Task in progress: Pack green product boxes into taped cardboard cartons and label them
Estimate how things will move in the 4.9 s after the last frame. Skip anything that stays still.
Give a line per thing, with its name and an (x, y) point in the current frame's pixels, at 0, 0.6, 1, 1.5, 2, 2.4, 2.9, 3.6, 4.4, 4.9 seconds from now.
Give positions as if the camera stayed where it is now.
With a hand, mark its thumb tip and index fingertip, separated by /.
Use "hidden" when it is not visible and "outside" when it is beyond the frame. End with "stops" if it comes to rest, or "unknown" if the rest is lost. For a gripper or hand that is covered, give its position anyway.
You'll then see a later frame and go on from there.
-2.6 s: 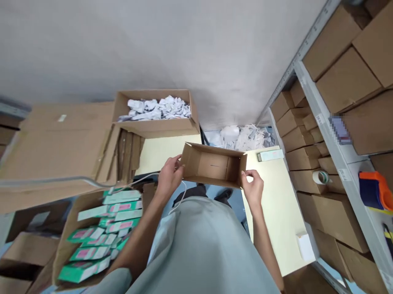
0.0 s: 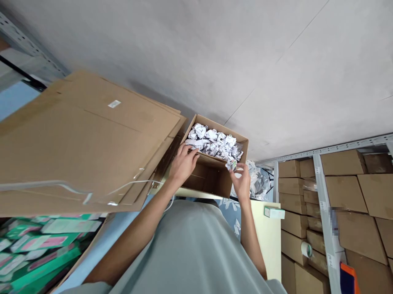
small brown cardboard carton: (208, 177) (208, 177) (208, 177) (208, 177) (208, 177) (208, 177) (208, 177) (208, 177) (205, 178) (230, 197)
crumpled white paper ball: (231, 164) (215, 175) (215, 175) (215, 175) (215, 175) (215, 175) (215, 175) (215, 175) (217, 176) (236, 200)
crumpled white paper ball: hidden hidden hidden (227, 148) (212, 177) (201, 180) (201, 180) (201, 180) (206, 181) (226, 202)
crumpled white paper ball: hidden hidden hidden hidden hidden hidden hidden (237, 151) (189, 173) (219, 186)
left hand: (197, 155)/(200, 150) (198, 155)/(200, 150) (197, 155)/(200, 150) (197, 155)/(200, 151) (197, 157)/(201, 151) (197, 156)/(201, 150) (197, 156)/(201, 150) (197, 156)/(201, 150) (180, 174)/(174, 162) (207, 184)/(205, 174)
right hand: (231, 169)/(236, 165) (221, 161)/(223, 157) (210, 152)/(217, 148) (223, 152)/(227, 151) (213, 178)/(216, 178) (213, 171)/(215, 169) (222, 151)/(223, 146) (232, 154)/(238, 145) (231, 188)/(235, 187) (250, 220)/(246, 223)

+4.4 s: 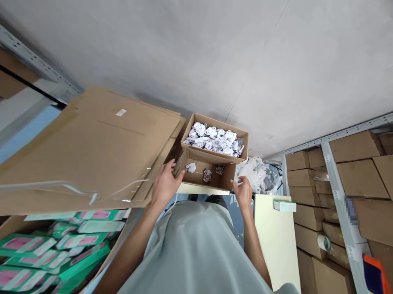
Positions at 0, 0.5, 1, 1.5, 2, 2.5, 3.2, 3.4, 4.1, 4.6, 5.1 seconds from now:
small brown cardboard carton: (206, 171) (234, 187) (289, 256) (307, 286) (305, 269) (310, 255) (312, 250) (313, 254) (310, 269) stops
green product box: (285, 206) (285, 206) (285, 206) (285, 206) (285, 206) (285, 206) (287, 205) (293, 209) (326, 281) (294, 259) (293, 258)
crumpled white paper ball: (220, 170) (239, 192) (271, 258) (288, 285) (287, 272) (283, 269) stops
crumpled white paper ball: (208, 175) (227, 194) (266, 248) (284, 275) (282, 261) (276, 255) stops
crumpled white paper ball: (191, 167) (221, 178) (279, 230) (305, 268) (307, 255) hidden hidden hidden hidden hidden hidden
left hand: (182, 169)/(176, 158) (208, 177)/(206, 168) (277, 225)/(278, 218) (297, 254)/(296, 248) (300, 244)/(300, 240) (295, 220)/(295, 207) (284, 212)/(284, 200) (294, 215)/(291, 209) (319, 261)/(330, 268) (290, 245)/(293, 249) (289, 256)/(290, 251)
right hand: (233, 179)/(237, 179) (254, 209)/(251, 213) outside outside outside (336, 270)/(330, 272) (331, 256)/(325, 259) (336, 265)/(330, 266) outside (303, 284)/(303, 275) (306, 262)/(305, 267)

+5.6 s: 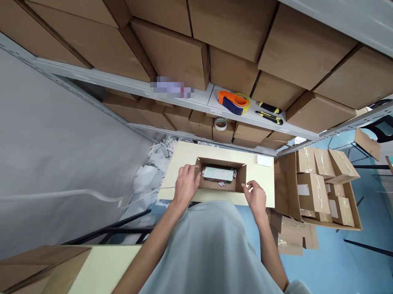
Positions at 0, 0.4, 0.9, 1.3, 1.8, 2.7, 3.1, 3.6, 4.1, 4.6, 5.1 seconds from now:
small brown cardboard carton: (220, 175) (220, 177) (211, 191) (134, 268) outside outside stops
green product box: (218, 174) (219, 175) (211, 187) (138, 259) outside outside stops
crumpled white paper ball: (222, 184) (222, 184) (217, 191) (167, 241) outside outside stops
left hand: (199, 173)/(200, 168) (193, 173)/(193, 176) (180, 194)/(182, 197) outside outside outside outside outside outside outside outside
right hand: (243, 184)/(245, 186) (243, 181)/(245, 185) (238, 186)/(238, 190) (176, 233)/(182, 234) outside outside outside outside outside outside outside

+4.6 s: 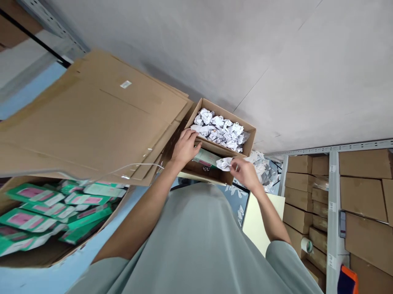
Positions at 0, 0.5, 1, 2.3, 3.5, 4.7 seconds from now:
small brown cardboard carton: (207, 167) (207, 167) (207, 167) (207, 167) (229, 202) (283, 267)
green product box: (207, 158) (207, 158) (207, 158) (207, 158) (226, 195) (283, 262)
crumpled white paper ball: (206, 168) (206, 168) (206, 168) hidden (217, 207) (262, 256)
crumpled white paper ball: (225, 164) (213, 160) (218, 158) hidden (238, 205) (286, 277)
crumpled white paper ball: hidden hidden hidden hidden (227, 186) (289, 255)
left hand: (200, 142)/(201, 134) (200, 142)/(200, 135) (199, 141)/(200, 134) (198, 143)/(201, 132) (212, 185)/(207, 189) (281, 255)/(283, 245)
right hand: (232, 165)/(230, 165) (214, 165)/(216, 160) (229, 144)/(232, 140) (202, 158)/(205, 151) unknown

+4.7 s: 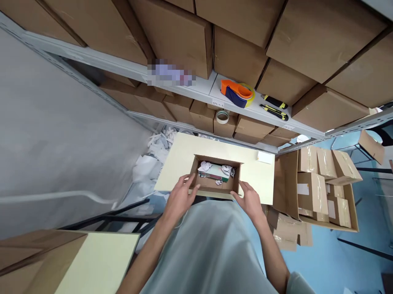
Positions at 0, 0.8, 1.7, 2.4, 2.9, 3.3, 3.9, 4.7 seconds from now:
small brown cardboard carton: (215, 176) (217, 175) (218, 178) (217, 179) (219, 180) (219, 180) (218, 180) (209, 187)
left hand: (197, 184)/(195, 173) (205, 179)/(199, 158) (197, 174)/(196, 174) (196, 175)/(198, 175) (198, 185)/(204, 179) (200, 192)/(208, 176) (197, 192)/(206, 174) (225, 145)/(224, 144)
right hand: (233, 191)/(236, 182) (233, 182)/(240, 164) (236, 178)/(235, 179) (237, 178)/(236, 176) (234, 181)/(231, 179) (231, 197)/(230, 180) (230, 197)/(230, 181) (234, 143)/(241, 133)

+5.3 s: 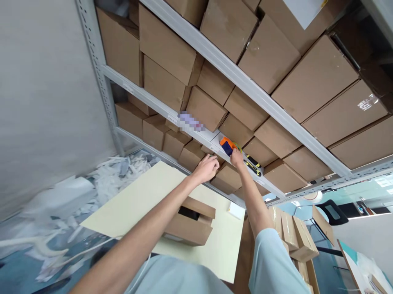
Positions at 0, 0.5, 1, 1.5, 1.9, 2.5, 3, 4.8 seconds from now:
orange and blue tape dispenser: (228, 146) (220, 175) (213, 205) (211, 222) (208, 236) (219, 237) (217, 239) (192, 212)
left hand: (216, 168)/(219, 169) (207, 195)/(207, 190) (203, 224)/(206, 217) (200, 246)/(203, 244) (197, 232)/(202, 219) (203, 240)/(212, 235) (197, 243)/(202, 249) unknown
right hand: (232, 156)/(232, 150) (218, 186)/(219, 182) (206, 226)/(206, 215) (201, 236)/(198, 232) (196, 259)/(199, 240) (219, 249)/(214, 247) (218, 251)/(215, 254) (187, 216)/(198, 221)

